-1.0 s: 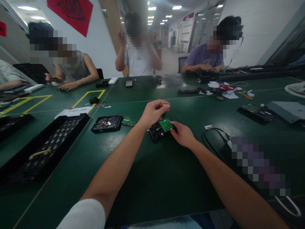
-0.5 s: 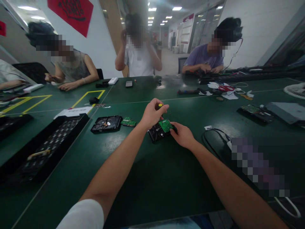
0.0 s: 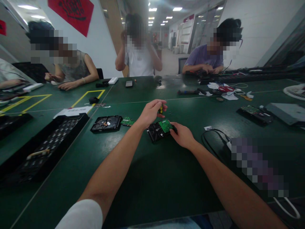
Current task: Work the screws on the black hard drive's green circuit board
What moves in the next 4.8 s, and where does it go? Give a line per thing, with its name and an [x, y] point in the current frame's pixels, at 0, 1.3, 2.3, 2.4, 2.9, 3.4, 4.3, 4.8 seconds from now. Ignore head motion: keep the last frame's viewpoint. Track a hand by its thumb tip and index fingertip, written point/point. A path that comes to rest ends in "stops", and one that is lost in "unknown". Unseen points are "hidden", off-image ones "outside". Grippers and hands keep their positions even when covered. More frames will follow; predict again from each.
left hand: [163, 102]/[167, 103] [167, 104]/[169, 105] [166, 104]/[169, 104] [166, 105]/[168, 103] [170, 107]/[165, 106] [166, 104]/[167, 104] [170, 107]/[165, 104] [168, 105]/[162, 106]

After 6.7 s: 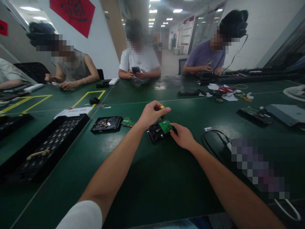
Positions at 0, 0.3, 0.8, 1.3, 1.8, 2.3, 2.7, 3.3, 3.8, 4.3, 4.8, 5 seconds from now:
left hand: [171, 108]/[164, 109] [168, 105]/[169, 105] [167, 105]/[167, 107] [166, 102]/[168, 106] [171, 108]/[167, 107] [167, 103]/[168, 106] [170, 107]/[163, 106] [170, 108]/[163, 107] [171, 109]/[167, 109] [165, 103]/[168, 104] [164, 103]/[164, 105] [166, 104]/[164, 106]

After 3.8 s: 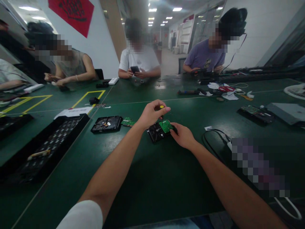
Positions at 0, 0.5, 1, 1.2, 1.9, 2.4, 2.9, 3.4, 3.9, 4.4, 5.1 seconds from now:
left hand: [170, 109]/[166, 109] [164, 103]/[167, 104] [163, 103]/[163, 105] [165, 104]/[163, 106] [163, 104]/[166, 103] [166, 103]/[166, 104] [167, 106]/[166, 106] [169, 108]/[163, 106] [167, 105]/[164, 107] stops

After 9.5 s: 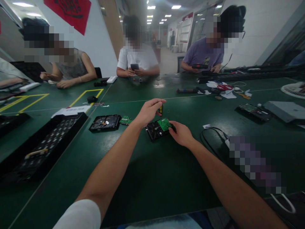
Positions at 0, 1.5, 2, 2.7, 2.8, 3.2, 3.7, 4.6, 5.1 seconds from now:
left hand: [164, 103]/[167, 103] [168, 105]/[166, 104] [166, 102]/[168, 104] [164, 101]/[166, 102] [164, 101]/[166, 102] [162, 101]/[165, 100] [161, 101]/[164, 100] [166, 106]/[160, 104] [164, 101]/[160, 105]

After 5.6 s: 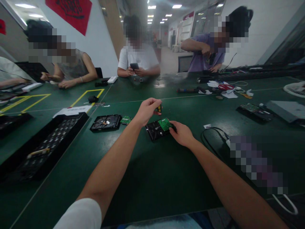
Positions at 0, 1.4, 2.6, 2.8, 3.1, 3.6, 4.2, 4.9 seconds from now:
left hand: [162, 100]/[160, 104] [166, 104]/[161, 104] [166, 102]/[167, 102] [162, 99]/[166, 103] [167, 104]/[165, 107] [166, 102]/[164, 105] [167, 104]/[162, 103] [165, 103]/[164, 101]

